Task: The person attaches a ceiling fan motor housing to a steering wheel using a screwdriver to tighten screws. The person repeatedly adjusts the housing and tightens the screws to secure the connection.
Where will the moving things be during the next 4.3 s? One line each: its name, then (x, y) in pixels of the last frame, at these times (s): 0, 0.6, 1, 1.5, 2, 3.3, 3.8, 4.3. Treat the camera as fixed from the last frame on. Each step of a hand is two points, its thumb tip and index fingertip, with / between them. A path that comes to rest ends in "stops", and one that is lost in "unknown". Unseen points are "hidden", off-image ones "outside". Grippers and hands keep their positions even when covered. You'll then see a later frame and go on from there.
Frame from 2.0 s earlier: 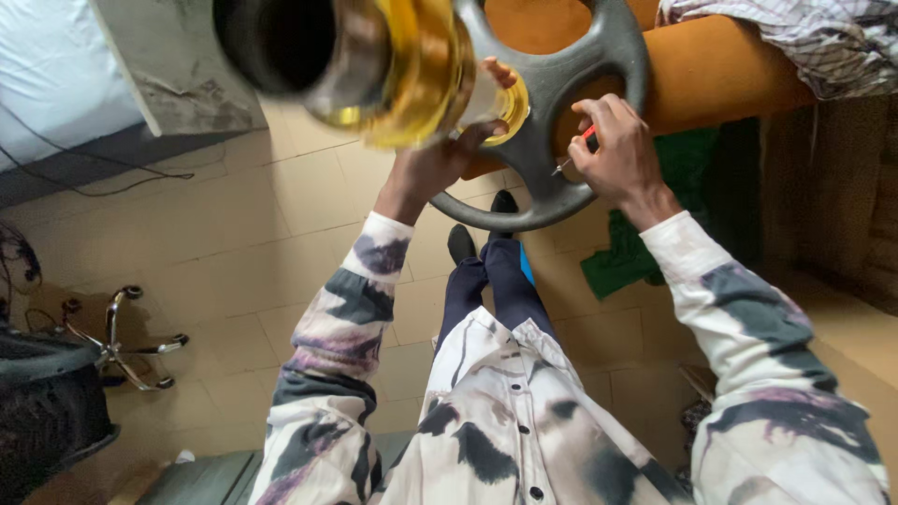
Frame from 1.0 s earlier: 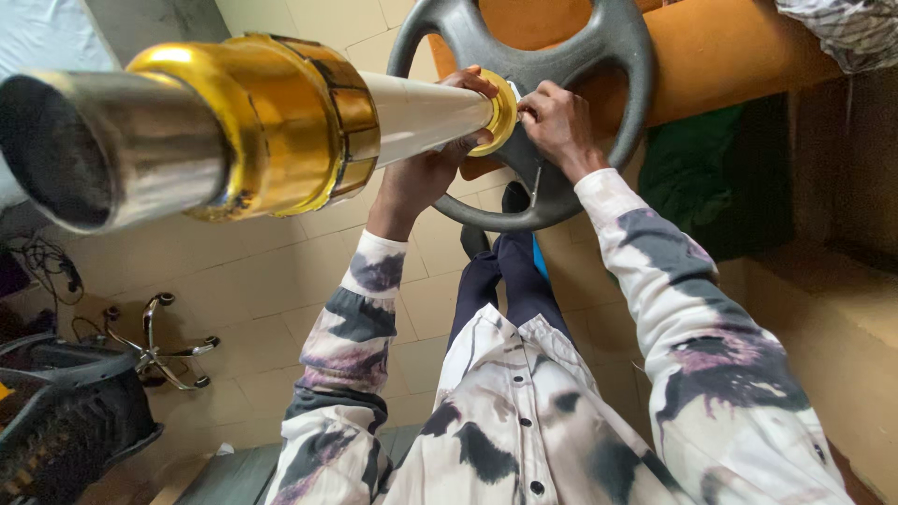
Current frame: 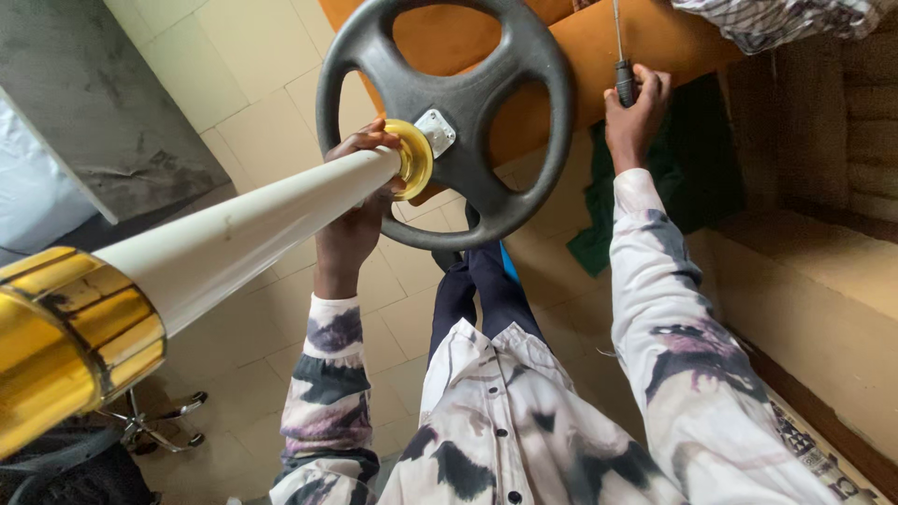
white and gold fan stand pole with round grey base: (253, 231) (295, 204) (349, 167) (357, 143) (338, 150) (355, 163) (341, 178) (361, 187)
left hand: (407, 182)/(381, 140) (412, 187)/(387, 134) (418, 198)/(395, 136) (407, 180)/(395, 152) (408, 183)/(386, 149) (413, 184)/(394, 136) (392, 182)/(384, 124) (413, 170)/(404, 108)
right hand: (609, 93)/(637, 71) (474, 137)/(477, 123) (458, 136)/(468, 133) (465, 139)/(465, 130) (455, 140)/(457, 132) (456, 133)/(465, 133) (449, 137)/(456, 130) (450, 145)/(454, 139)

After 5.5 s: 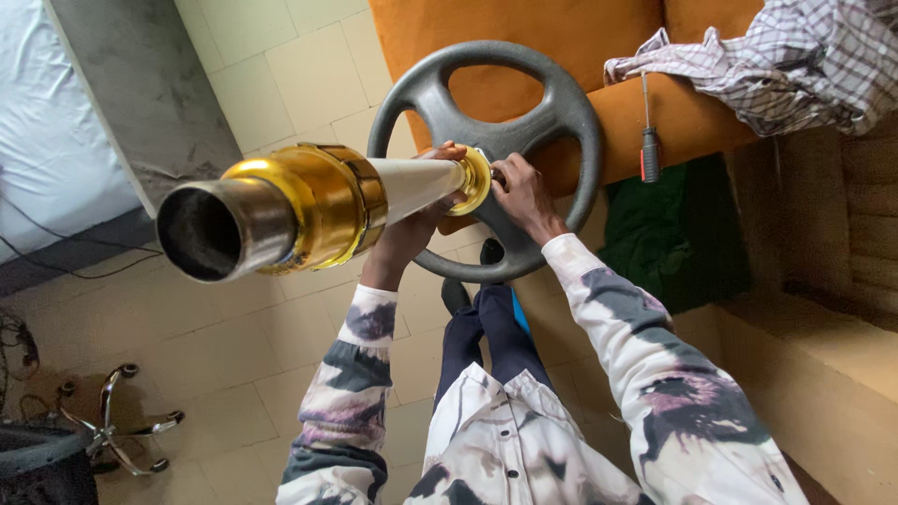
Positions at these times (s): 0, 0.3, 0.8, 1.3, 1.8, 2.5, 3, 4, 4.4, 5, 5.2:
white and gold fan stand pole with round grey base: (400, 188) (401, 185) (389, 189) (375, 196) (330, 203) (337, 200) (336, 201) (352, 210) (353, 209) (331, 217) (339, 205)
screwdriver with red and black handle: (648, 132) (648, 132) (648, 132) (641, 125) (496, 134) (482, 136) hidden hidden hidden (699, 81) (696, 108)
left hand: (460, 197)/(452, 153) (464, 197)/(456, 155) (461, 196)/(452, 158) (462, 200)/(452, 162) (451, 201)/(437, 164) (449, 201)/(437, 159) (450, 200)/(437, 161) (452, 199)/(438, 159) stops
right hand: (491, 182)/(492, 168) (493, 186)/(492, 165) (512, 168)/(514, 151) (631, 154)/(647, 137) (505, 136)/(501, 127) (492, 138)/(486, 124) (466, 158)/(452, 136) (473, 158)/(446, 138) (475, 143)/(452, 129) (701, 103)/(709, 93) (685, 133)/(694, 128)

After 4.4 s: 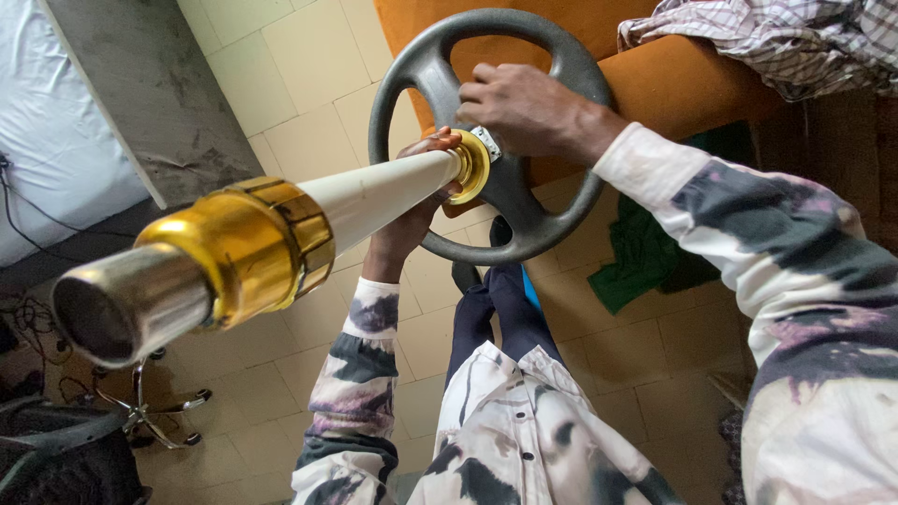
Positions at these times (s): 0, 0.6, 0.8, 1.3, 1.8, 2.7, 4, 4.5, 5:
white and gold fan stand pole with round grey base: (358, 199) (334, 210) (341, 198) (379, 189) (351, 185) (312, 213) (353, 203) (323, 214) (315, 219)
screwdriver with red and black handle: hidden (731, 42) (725, 73) (702, 92) (686, 95) (701, 80) (682, 82) stops
right hand: (483, 123)/(459, 109) (730, 68)/(740, 56) (711, 101)/(721, 96) (659, 121)/(676, 122) (648, 129)/(676, 112) (633, 111)/(650, 96) (508, 142)/(506, 139) (501, 113)/(494, 105) (477, 126)/(474, 121)

